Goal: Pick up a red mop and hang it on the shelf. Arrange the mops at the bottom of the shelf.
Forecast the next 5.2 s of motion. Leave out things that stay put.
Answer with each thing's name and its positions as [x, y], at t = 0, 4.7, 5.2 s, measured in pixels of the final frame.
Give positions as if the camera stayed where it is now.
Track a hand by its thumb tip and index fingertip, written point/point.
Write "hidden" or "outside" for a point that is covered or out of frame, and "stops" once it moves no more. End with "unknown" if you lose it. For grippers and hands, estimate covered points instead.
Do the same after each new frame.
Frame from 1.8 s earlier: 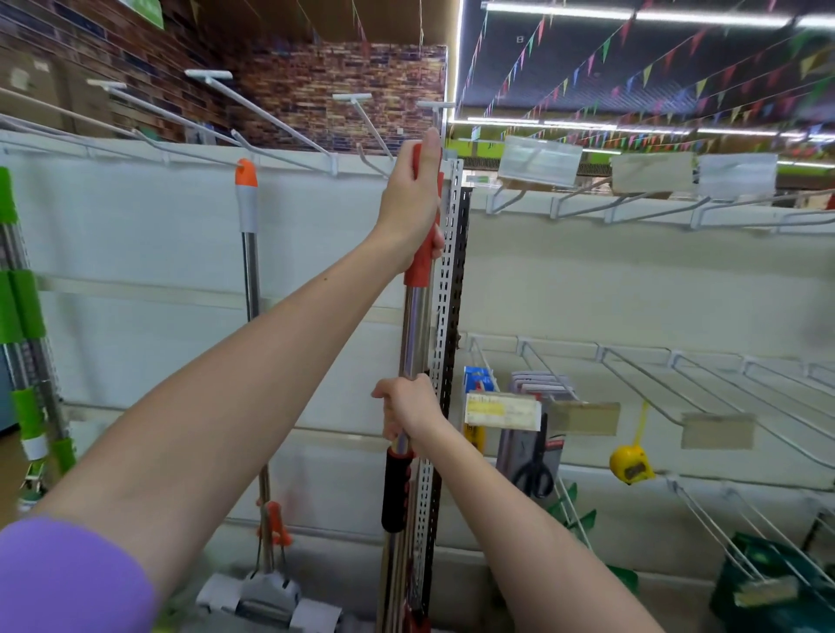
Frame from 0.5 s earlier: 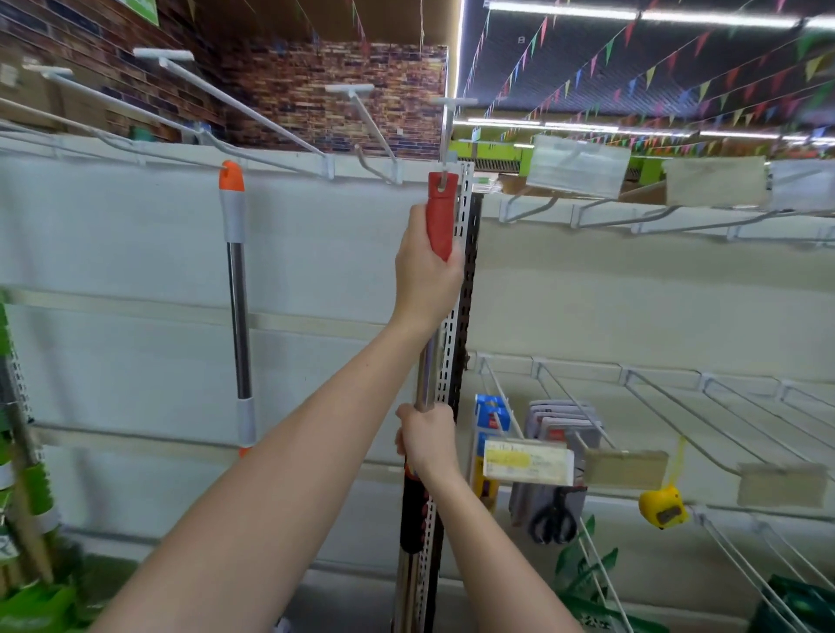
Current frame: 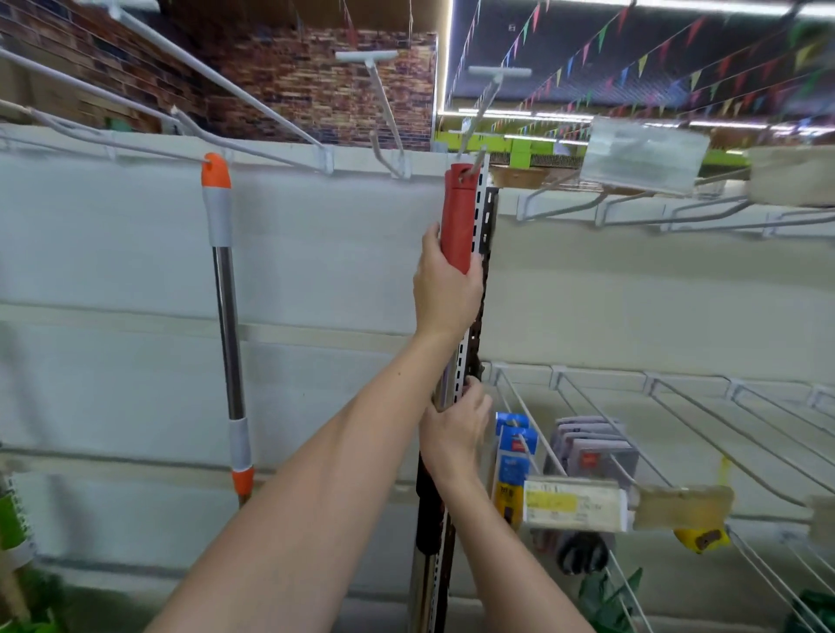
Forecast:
red mop with black grip: [441, 418] outside outside

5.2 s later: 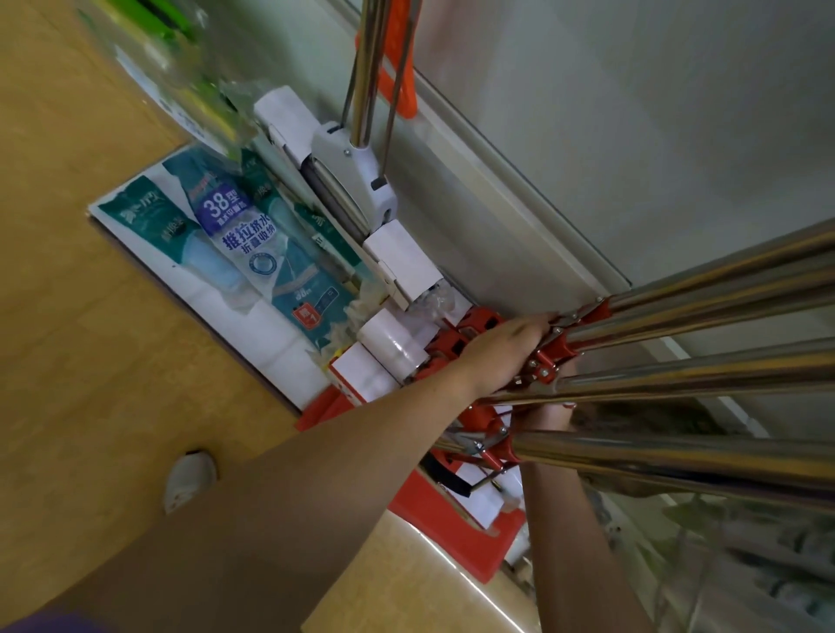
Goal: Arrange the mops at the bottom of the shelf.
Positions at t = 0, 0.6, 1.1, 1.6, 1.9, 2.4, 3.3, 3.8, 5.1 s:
red mop with steel pole: [555, 393] [523, 393] [514, 404] stops
orange and white mop: [364, 111] [364, 111] [364, 111] [364, 111] [364, 111] [364, 111] [364, 111] [364, 111] outside
left hand: [551, 325]/[567, 321] [384, 345]/[387, 308] [279, 208]/[291, 184] [289, 207]/[302, 186] [302, 246]/[316, 227] [323, 303]/[331, 282] [336, 307]/[344, 292] [301, 279]/[310, 264] outside

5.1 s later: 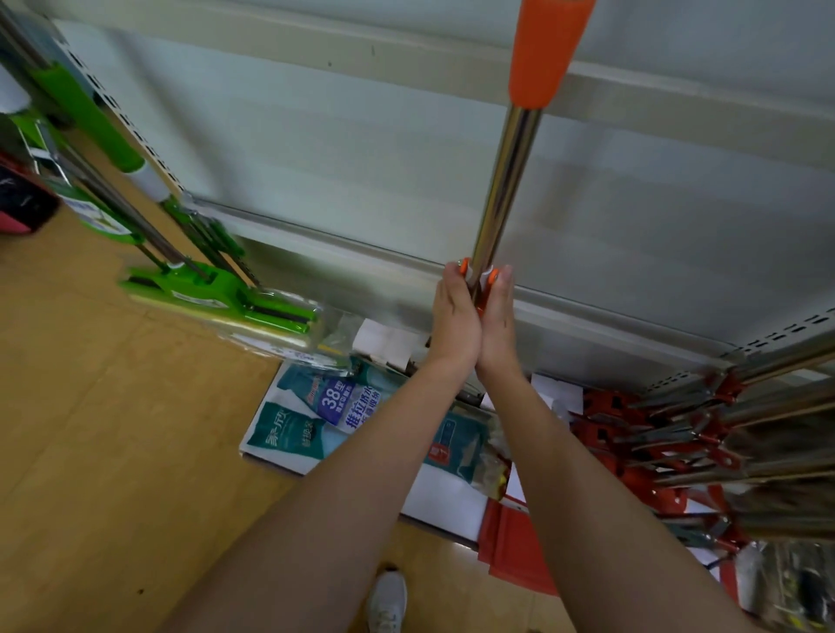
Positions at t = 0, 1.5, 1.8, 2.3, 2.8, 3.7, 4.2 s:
orange and white mop: [485, 255] [500, 256] [445, 267] stops
green sponge mop: [111, 209] [111, 209] [111, 209] [19, 69] [46, 64] outside outside
left hand: [462, 261]/[482, 269] [471, 332]/[461, 302] [276, 327]/[279, 312] outside/[25, 95] [47, 99]/[113, 112] [54, 202]/[96, 182] [518, 518]/[518, 463]
right hand: [497, 264]/[462, 278] [510, 300]/[505, 306] [308, 343]/[319, 361] outside/[60, 68] outside/[77, 72] [63, 204]/[192, 193] outside/[604, 503]

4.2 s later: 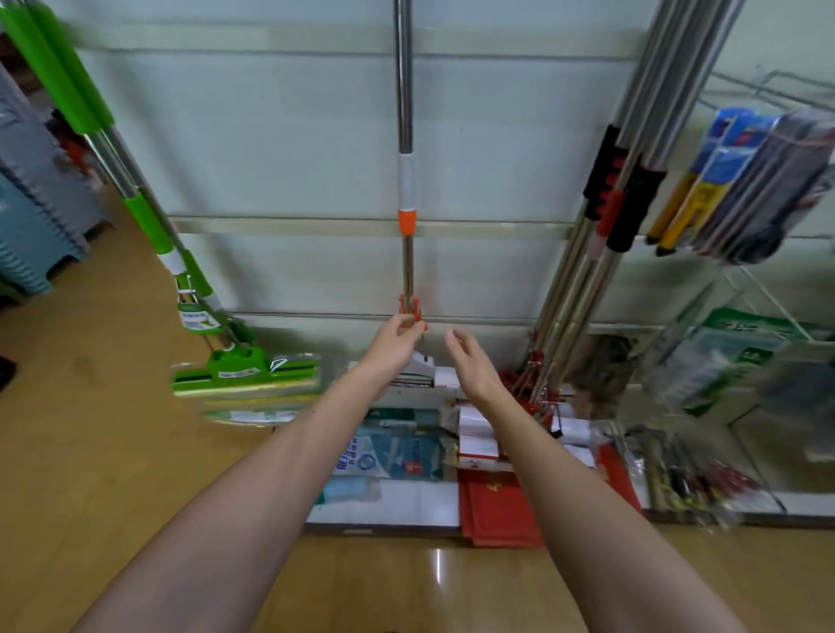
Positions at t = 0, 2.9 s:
red mop with black grip: [600, 281] [563, 375]
left hand: [422, 324]/[423, 322] [518, 406]/[525, 418]
right hand: [445, 331]/[450, 331] [554, 432]/[551, 443]

